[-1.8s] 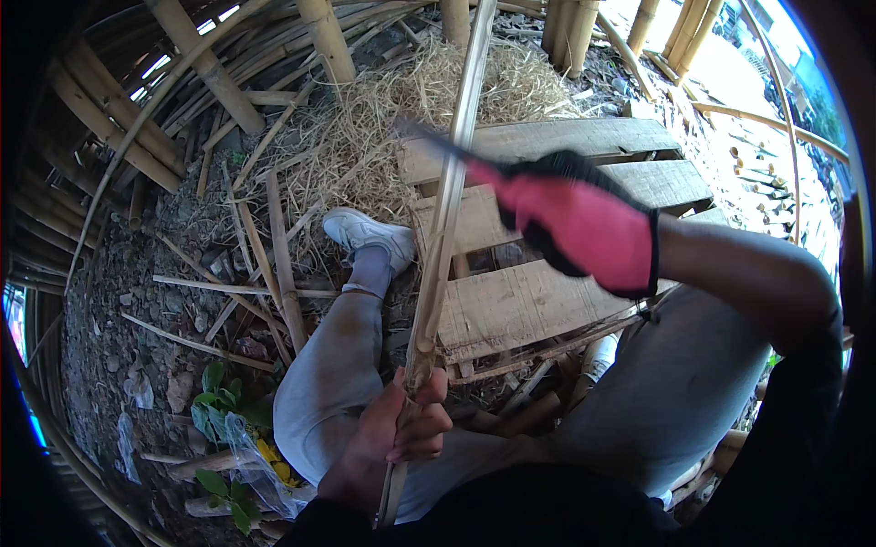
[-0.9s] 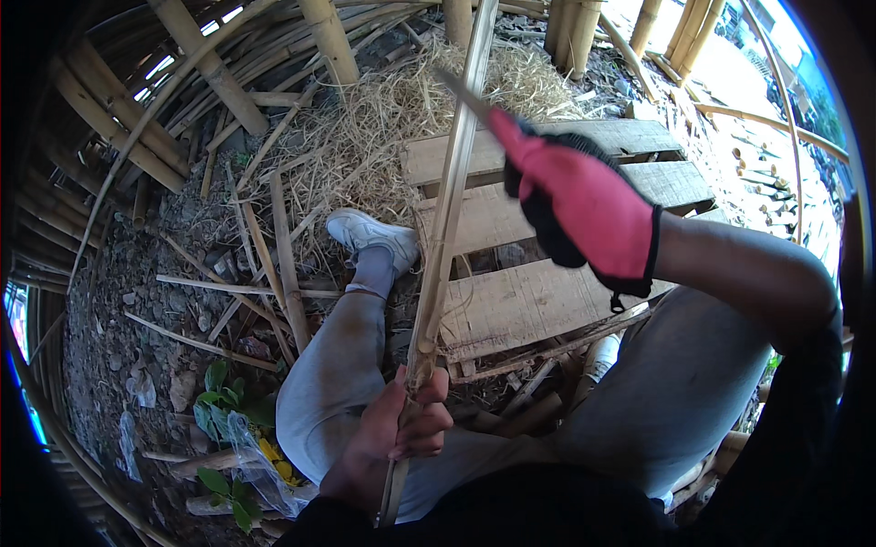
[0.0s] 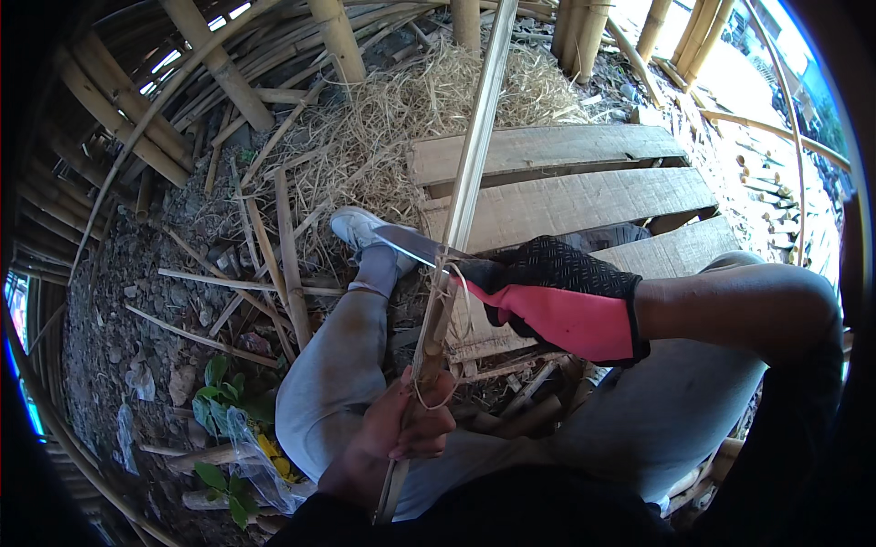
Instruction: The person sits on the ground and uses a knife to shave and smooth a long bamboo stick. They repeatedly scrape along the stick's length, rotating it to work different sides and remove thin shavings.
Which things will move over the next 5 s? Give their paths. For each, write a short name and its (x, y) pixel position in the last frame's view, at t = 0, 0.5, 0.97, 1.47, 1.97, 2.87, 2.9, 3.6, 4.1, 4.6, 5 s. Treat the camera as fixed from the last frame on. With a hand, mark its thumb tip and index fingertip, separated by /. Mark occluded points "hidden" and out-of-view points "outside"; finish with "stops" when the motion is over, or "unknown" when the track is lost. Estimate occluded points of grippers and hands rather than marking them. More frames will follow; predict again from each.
long split bamboo stick: (446, 267) (440, 262) (440, 264) (453, 266) (428, 266) (472, 268) (473, 267) (490, 275) (475, 272) (459, 273) (447, 271)
pink-handled knife: (452, 261) (475, 156) (488, 103) (444, 263) (459, 153) (501, 194) (502, 195) (515, 222) (517, 196) (521, 197) (506, 159)
left hand: (401, 359)/(420, 404) (397, 356)/(417, 402) (398, 353)/(416, 402) (401, 359)/(419, 407) (387, 351)/(405, 399) (401, 366)/(445, 383) (401, 365)/(445, 383) (429, 385)/(443, 404) (398, 364)/(439, 389) (383, 357)/(430, 378) (391, 361)/(430, 357)
right hand: (489, 256)/(485, 259) (485, 245)/(497, 268) (503, 185)/(499, 223) (485, 269)/(486, 277) (494, 202)/(489, 229) (524, 212)/(538, 240) (525, 214)/(537, 238) (553, 230)/(555, 223) (536, 200)/(542, 201) (522, 216)/(532, 218) (514, 182)/(510, 179)

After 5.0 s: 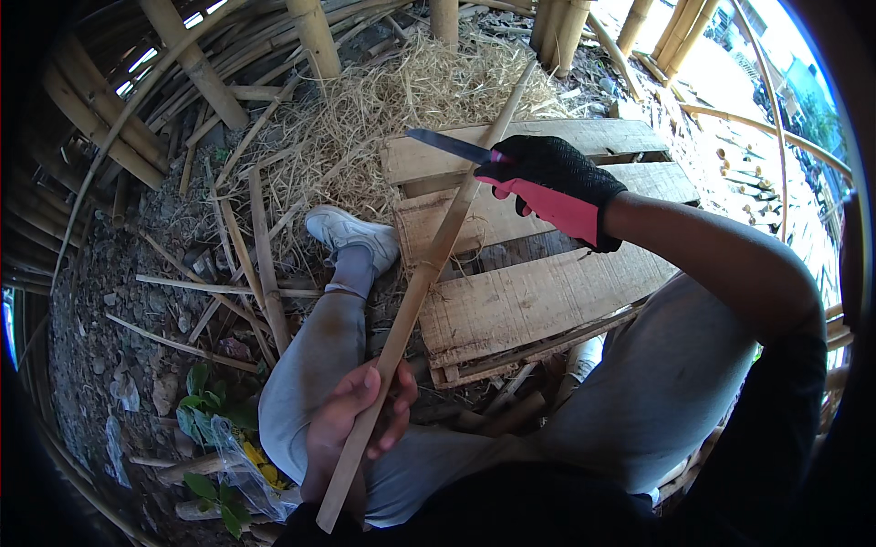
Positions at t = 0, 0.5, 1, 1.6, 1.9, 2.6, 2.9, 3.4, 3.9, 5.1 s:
long split bamboo stick: (426, 273) (442, 274) (421, 264) (410, 279) (405, 279) (377, 268) (381, 267) (374, 266) (380, 269) (371, 273)
pink-handled knife: (486, 157) (461, 227) (480, 182) (422, 207) (400, 252) (370, 190) (364, 253) (352, 183) (353, 230) (335, 248)
left hand: (371, 368)/(411, 361) (382, 375)/(410, 348) (378, 337)/(397, 342) (383, 338)/(388, 376) (379, 346)/(382, 385) (361, 340)/(375, 387) (357, 343)/(375, 390) (352, 341)/(374, 391) (356, 339)/(380, 389) (348, 337)/(373, 389)
right hand: (495, 180)/(490, 177) (488, 225)/(484, 210) (501, 187)/(491, 174) (440, 225)/(460, 243) (422, 233)/(449, 252) (404, 260)/(420, 246) (399, 250)/(422, 253) (382, 230)/(420, 259) (394, 257)/(406, 264) (372, 258)/(403, 275)

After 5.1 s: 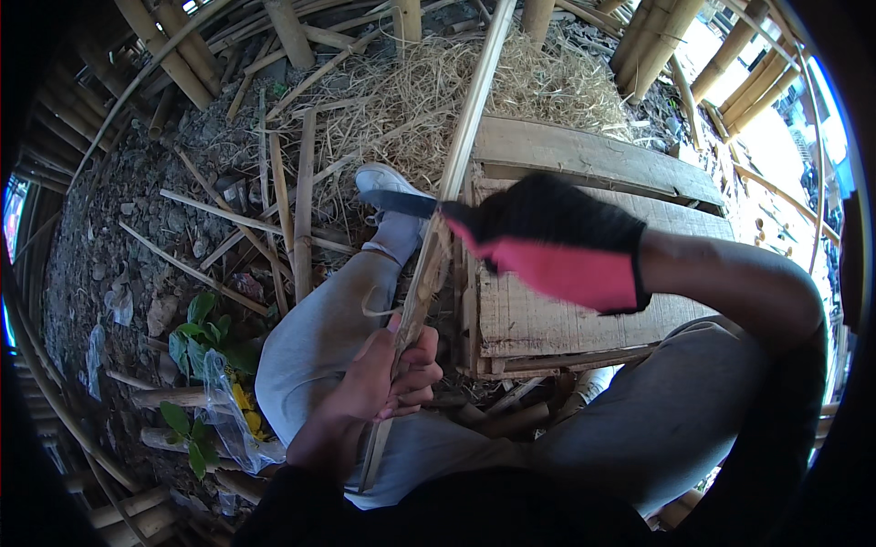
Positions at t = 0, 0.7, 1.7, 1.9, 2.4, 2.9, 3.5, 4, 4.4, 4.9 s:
long split bamboo stick: (435, 246) (426, 240) (453, 261) (453, 267) (453, 292) (469, 267) (494, 248) (503, 216) (495, 252) (509, 260)
pink-handled knife: (438, 209) (556, 178) (612, 215) (612, 215) (612, 215) (612, 215) (612, 215) (595, 198) (620, 199) (658, 201)
left hand: (395, 307)/(407, 367) (395, 298)/(410, 345) (416, 317)/(431, 366) (416, 322)/(439, 369) (414, 328)/(425, 386) (443, 353)/(442, 349) (486, 280)/(480, 205) (500, 246)/(499, 225) (507, 225)/(509, 202) (505, 221)/(488, 226)
right hand: (460, 231)/(479, 257) (547, 189)/(574, 180) (473, 244)/(475, 203) (473, 250)/(481, 228) (460, 269)/(453, 242) (481, 243)/(492, 227) (556, 190)/(590, 177) (549, 207)/(565, 197) (631, 175)/(624, 165) (590, 200)/(596, 213)

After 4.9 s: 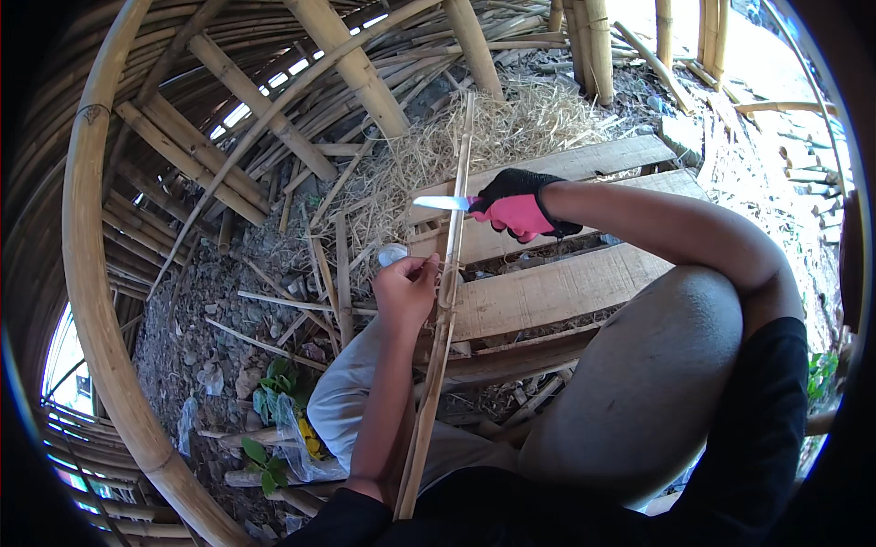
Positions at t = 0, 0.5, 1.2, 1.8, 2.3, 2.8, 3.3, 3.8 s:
long split bamboo stick: (449, 284) (429, 296) (402, 304) (402, 304) (410, 304) (410, 293) (418, 303) (425, 300)
pink-handled knife: (469, 204) (465, 218) (433, 247) (411, 265) (409, 266) (407, 266) (405, 266) (413, 270)
left hand: (432, 258)/(429, 265) (384, 255)/(405, 265) (399, 236)/(411, 255) (393, 235)/(403, 263) (405, 253)/(408, 280) (399, 246)/(408, 269) (375, 258)/(383, 255) (400, 272)/(399, 250)
right hand: (481, 221)/(490, 228) (490, 231)/(489, 221) (465, 248)/(456, 236) (416, 281)/(452, 271) (428, 283)/(447, 271) (419, 273)/(443, 262) (425, 275)/(450, 269) (425, 276)/(453, 269)

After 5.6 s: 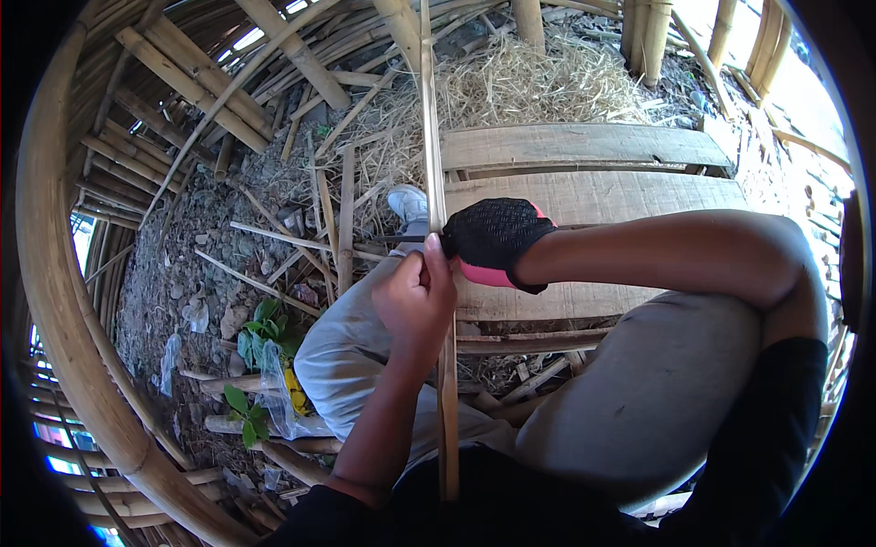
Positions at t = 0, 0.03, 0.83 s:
long split bamboo stick: (439, 246) (440, 245) (404, 261)
pink-handled knife: (424, 239) (423, 238) (478, 153)
left hand: (430, 244)/(435, 272) (431, 245)/(436, 274) (368, 283)/(387, 324)
right hand: (451, 255)/(462, 248) (451, 257)/(463, 250) (479, 187)/(503, 199)

